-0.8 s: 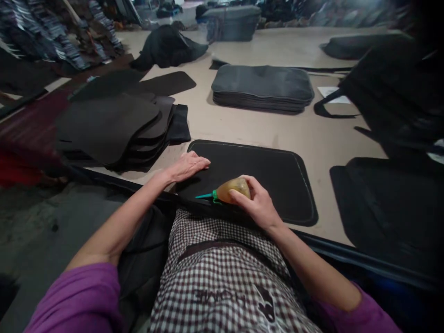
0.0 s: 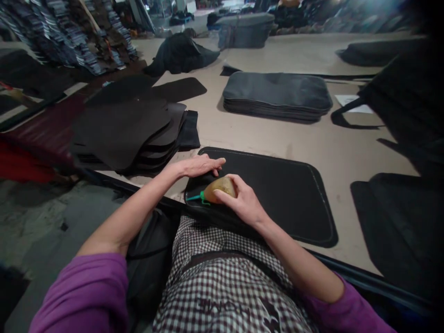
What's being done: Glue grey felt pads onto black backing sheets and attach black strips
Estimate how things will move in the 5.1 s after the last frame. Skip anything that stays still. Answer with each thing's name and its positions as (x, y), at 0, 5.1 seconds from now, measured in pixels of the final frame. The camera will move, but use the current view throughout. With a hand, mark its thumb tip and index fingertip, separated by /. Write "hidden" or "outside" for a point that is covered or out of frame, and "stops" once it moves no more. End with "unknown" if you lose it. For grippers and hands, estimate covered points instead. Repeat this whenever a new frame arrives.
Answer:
amber glue bottle with green nozzle: (218, 191) (343, 139)
right hand: (216, 191)/(222, 182) (333, 179)/(298, 153)

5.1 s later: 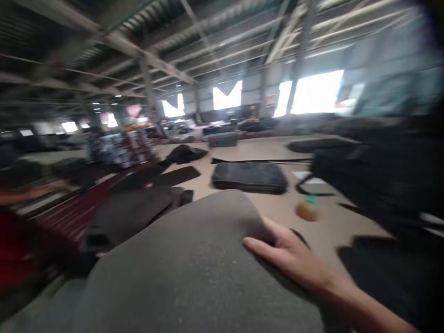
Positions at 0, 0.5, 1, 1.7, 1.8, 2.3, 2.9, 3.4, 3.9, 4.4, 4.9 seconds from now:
grey felt pad: (194, 273) (282, 268) (247, 246) (245, 254) (244, 253) (241, 256) (242, 258) (246, 259) (256, 258) (252, 259) (253, 263)
right hand: (247, 240)/(237, 226) (386, 316)/(390, 281) (336, 282)/(325, 253) (317, 282)/(310, 256) (319, 282)/(311, 256) (323, 288)/(313, 260) (324, 288)/(312, 260) (324, 287)/(314, 260) (318, 288)/(311, 264) (318, 289)/(306, 266) (320, 297)/(304, 286)

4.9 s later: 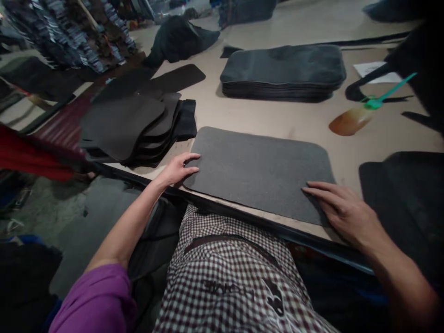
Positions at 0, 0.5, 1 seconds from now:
left hand: (199, 169)/(201, 157) (199, 172)/(202, 160) (209, 164)/(211, 147)
right hand: (320, 199)/(305, 191) (319, 200)/(305, 190) (331, 195)/(311, 188)

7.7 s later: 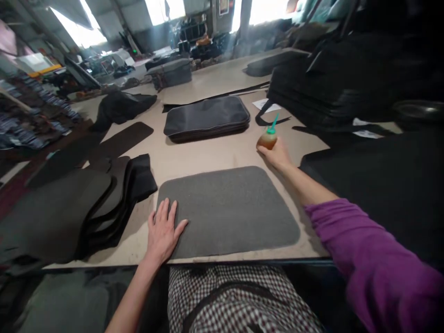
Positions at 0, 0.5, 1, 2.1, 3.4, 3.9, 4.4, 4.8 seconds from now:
amber glue bottle with green nozzle: hidden (270, 141) (188, 199) (166, 201) (172, 177) (159, 209) (166, 183) (178, 168)
left hand: (183, 220)/(175, 202) (189, 221)/(178, 202) (213, 231)/(202, 207) (211, 229)/(198, 205) (202, 214)/(195, 193) (205, 213)/(192, 197) (204, 213)/(193, 194) (205, 213)/(193, 193)

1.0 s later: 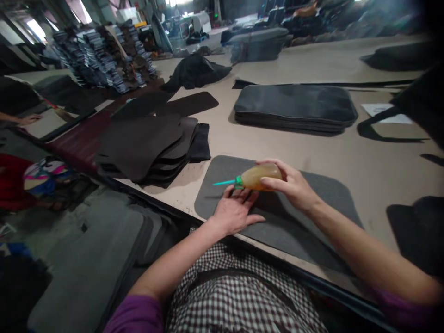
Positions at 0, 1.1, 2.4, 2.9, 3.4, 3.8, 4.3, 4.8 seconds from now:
amber glue bottle with green nozzle: (258, 177) (230, 170) (241, 151) (224, 174) (234, 154) (248, 145) (278, 151) (362, 166)
left hand: (266, 218)/(258, 192) (264, 216)/(255, 188) (255, 198)/(252, 177) (257, 199)/(246, 180) (260, 199)/(251, 177) (260, 199)/(251, 176) (254, 196)/(249, 175) (252, 196)/(247, 175)
right hand: (257, 178)/(255, 166) (227, 174)/(228, 160) (236, 153)/(244, 142) (222, 178)/(221, 168) (230, 155)/(233, 147) (243, 146)/(251, 139) (273, 151)/(281, 145) (352, 164)/(364, 162)

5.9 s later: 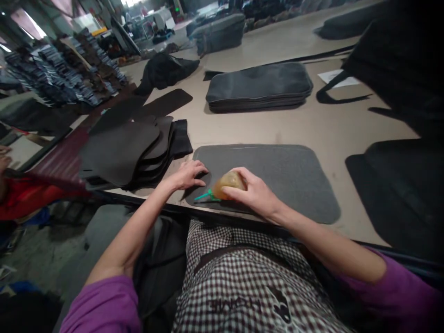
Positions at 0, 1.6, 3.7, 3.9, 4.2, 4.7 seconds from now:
amber glue bottle with green nozzle: (228, 186) (412, 208) hidden (334, 113) stops
black fabric strip: hidden hidden (186, 132) (186, 132) (185, 134) (295, 85)
left hand: (204, 183)/(207, 173) (205, 186)/(205, 173) (183, 152)/(184, 155) (185, 149)/(183, 150) (189, 140)/(183, 134) (277, 130)/(270, 132)
right hand: (224, 189)/(229, 178) (428, 208)/(413, 196) unknown

